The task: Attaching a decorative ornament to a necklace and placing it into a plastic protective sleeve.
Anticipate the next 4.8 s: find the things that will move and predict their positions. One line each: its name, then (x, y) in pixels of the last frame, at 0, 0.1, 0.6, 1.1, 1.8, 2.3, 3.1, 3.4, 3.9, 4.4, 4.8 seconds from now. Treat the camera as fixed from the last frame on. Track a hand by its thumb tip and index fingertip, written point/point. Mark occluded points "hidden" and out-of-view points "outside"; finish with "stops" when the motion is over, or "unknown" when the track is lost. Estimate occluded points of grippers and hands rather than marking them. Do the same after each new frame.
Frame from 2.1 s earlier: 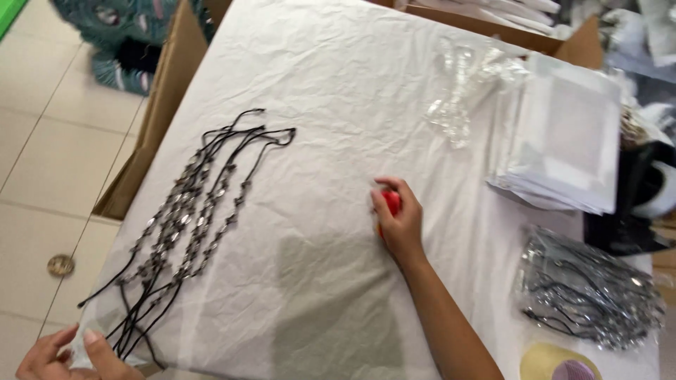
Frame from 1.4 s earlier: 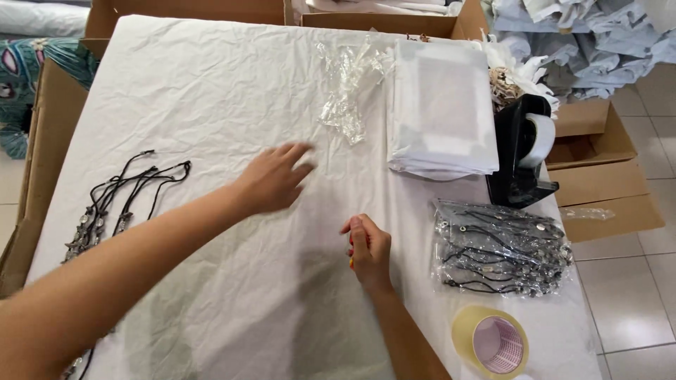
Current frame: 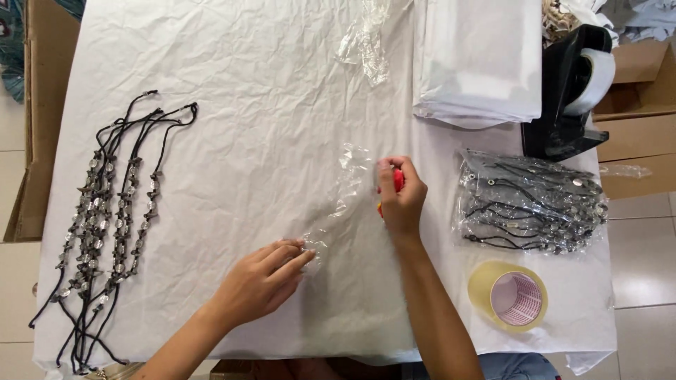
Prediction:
red and green patterned cloth: (395, 183) (385, 185) (372, 194) (385, 190) (386, 184) (389, 179) (288, 234) (281, 243) (356, 188) (285, 232) (288, 231)
clear plastic sleeve: (338, 206) (335, 209) (336, 210) (334, 205) (330, 204) (331, 203) (338, 209) (336, 212) (320, 226) (323, 206) (325, 206)
left hand: (300, 273)/(314, 256) (302, 270)/(314, 255) (310, 280)/(306, 259) (290, 276)/(291, 263) (273, 266)/(275, 267) (274, 265)/(278, 259) (283, 267)/(280, 233) (282, 267)/(278, 254) (281, 261)/(273, 263) (280, 262)/(266, 267) (280, 262)/(265, 270)
right hand: (385, 163)/(379, 169) (367, 165)/(368, 178) (353, 178)/(360, 184) (368, 171)/(386, 142) (371, 171)/(371, 152) (370, 173)/(389, 145) (290, 245)/(289, 248) (283, 250)/(286, 259) (356, 194)/(350, 189) (292, 236)/(288, 241) (291, 234)/(294, 229)

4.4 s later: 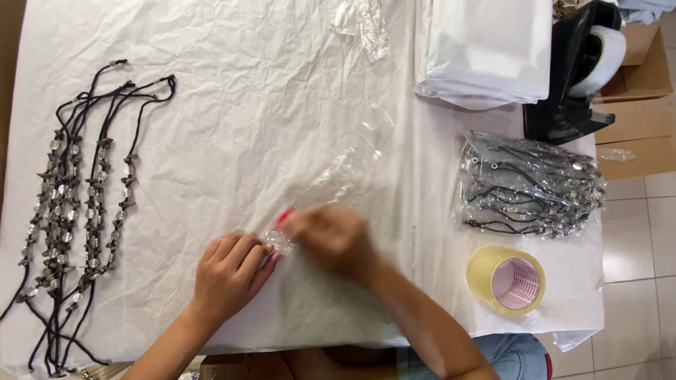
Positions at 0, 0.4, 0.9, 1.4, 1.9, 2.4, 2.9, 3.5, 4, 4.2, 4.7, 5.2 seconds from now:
red and green patterned cloth: (284, 220) (285, 218) (334, 182) (358, 162) (279, 224) (281, 223) (319, 181) (354, 146) (365, 124) (372, 115) (342, 143) (286, 178)
clear plastic sleeve: (322, 190) (324, 190) (310, 204) (312, 200) (324, 191) (319, 186) (312, 191) (320, 179) (322, 175) (325, 174) (290, 171) (279, 190)
left hand: (278, 251)/(262, 257) (277, 250)/(262, 259) (276, 250)/(260, 259) (290, 265)/(259, 258) (283, 259)/(278, 252) (285, 259)/(280, 254) (283, 259)/(276, 260) (271, 253)/(272, 259) (278, 254)/(276, 253) (273, 252)/(271, 254) (235, 218)/(237, 224) (251, 236)/(246, 246)
right hand: (291, 223)/(287, 229) (288, 221)/(292, 216) (349, 174)/(339, 169) (369, 165)/(362, 155) (285, 234)/(280, 233) (287, 228)/(281, 230) (322, 190)/(319, 187) (359, 174)/(347, 140) (371, 152)/(358, 126) (376, 138)/(366, 119) (342, 168)/(336, 149) (294, 184)/(282, 174)

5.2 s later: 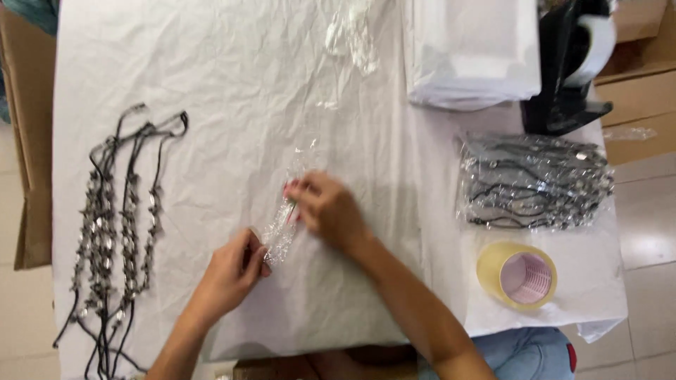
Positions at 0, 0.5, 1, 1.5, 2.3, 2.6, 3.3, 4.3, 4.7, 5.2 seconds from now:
red and green patterned cloth: (292, 194) (358, 163) (289, 203) (349, 160) (251, 247) (257, 237) (354, 163) (392, 145) (385, 143) (256, 244)
clear plastic sleeve: (287, 206) (289, 218) (309, 209) (311, 207) (304, 203) (314, 198) (304, 208) (314, 200) (307, 201) (307, 204)
left hand: (264, 251)/(260, 260) (250, 270)/(236, 282) (258, 249)/(252, 256) (256, 247)/(256, 246) (262, 261)/(250, 244) (262, 258)/(252, 244) (262, 257)/(251, 245) (265, 255)/(251, 245) (264, 255)/(250, 242) (261, 262)/(249, 247)
right hand: (300, 199)/(287, 191) (358, 161)/(357, 157) (289, 211)/(291, 211) (347, 156)/(346, 156) (253, 260)/(261, 260) (261, 246)/(264, 245) (354, 160)/(359, 159) (399, 143)/(396, 134) (396, 143)/(390, 135) (260, 240)/(258, 245)

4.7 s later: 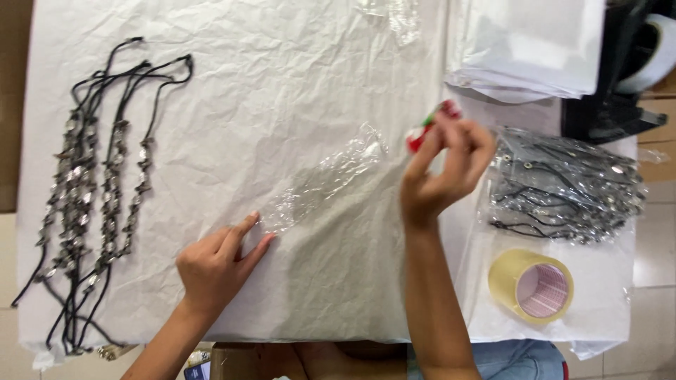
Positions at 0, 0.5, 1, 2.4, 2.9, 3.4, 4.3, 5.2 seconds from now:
red and green patterned cloth: (431, 126) (263, 219) (384, 139) (339, 156) (278, 179) (312, 152) (292, 163) (318, 157)
clear plastic sleeve: (322, 179) (322, 183) (324, 185) (296, 165) (295, 158) (289, 179) (275, 188) (287, 199)
left hand: (268, 232)/(254, 216) (264, 240)/(253, 222) (264, 235)/(253, 219) (241, 212)/(254, 225) (250, 227)/(253, 242) (257, 244)/(248, 259) (252, 265)/(226, 273) (250, 280)/(227, 280)
right hand: (444, 127)/(438, 116) (268, 216)/(265, 220) (392, 143)/(388, 139) (336, 158)/(338, 159) (288, 190)/(281, 180) (322, 161)/(317, 148) (299, 169)/(293, 159) (316, 154)/(319, 149)

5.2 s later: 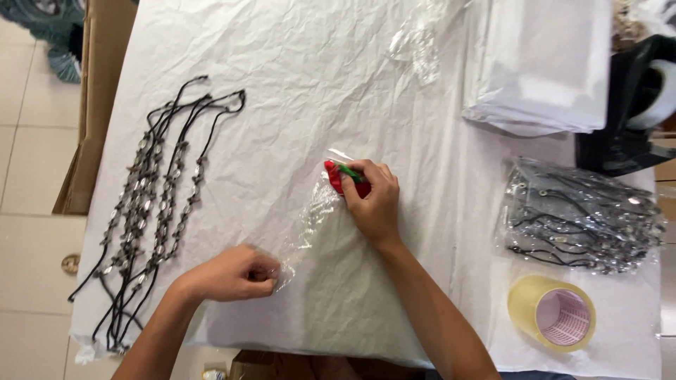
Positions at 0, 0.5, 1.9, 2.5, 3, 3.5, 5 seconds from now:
red and green patterned cloth: (343, 177) (377, 166) (391, 173) (390, 177) (397, 175) (308, 209) (377, 162)
clear plastic sleeve: (314, 214) (322, 209) (333, 193) stops
left hand: (277, 288)/(256, 285) (269, 275)/(254, 280) (275, 239)/(283, 219) (275, 242)/(294, 232) (274, 241)/(293, 233) (273, 244)/(281, 238) (278, 242)/(296, 232)
right hand: (342, 174)/(344, 170) (388, 159)/(387, 155) (409, 165)/(397, 155) (410, 165)/(398, 157) (418, 166)/(409, 156) (287, 237)/(271, 222) (375, 169)/(366, 161)

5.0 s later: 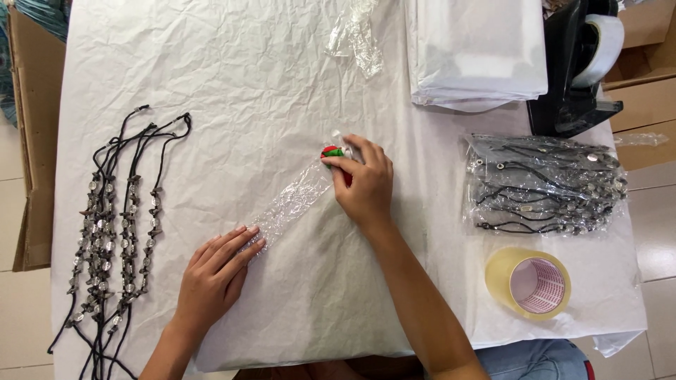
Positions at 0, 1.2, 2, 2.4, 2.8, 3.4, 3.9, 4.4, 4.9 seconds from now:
red and green patterned cloth: (335, 159) (385, 128) (300, 190) (337, 164) (362, 146) (371, 147) (377, 146) (377, 145) (381, 139)
clear plastic sleeve: (296, 196) (310, 185) (316, 178) (314, 186) (314, 182) (313, 184) (305, 191) (302, 192) (186, 135)
left hand: (246, 257)/(263, 243) (261, 271)/(269, 241) (265, 273)/(271, 242) (265, 272)/(271, 241) (266, 274)/(272, 243) (263, 269)/(268, 242) (248, 256)/(246, 252) (244, 256)/(243, 254) (166, 236)/(179, 236)
right hand: (335, 167)/(323, 160) (377, 143)/(373, 129) (309, 196)/(300, 194) (347, 169)/(335, 165) (370, 152)/(361, 146) (368, 150)/(370, 144) (372, 149)/(375, 144) (373, 149)/(375, 144) (380, 138)/(379, 133)

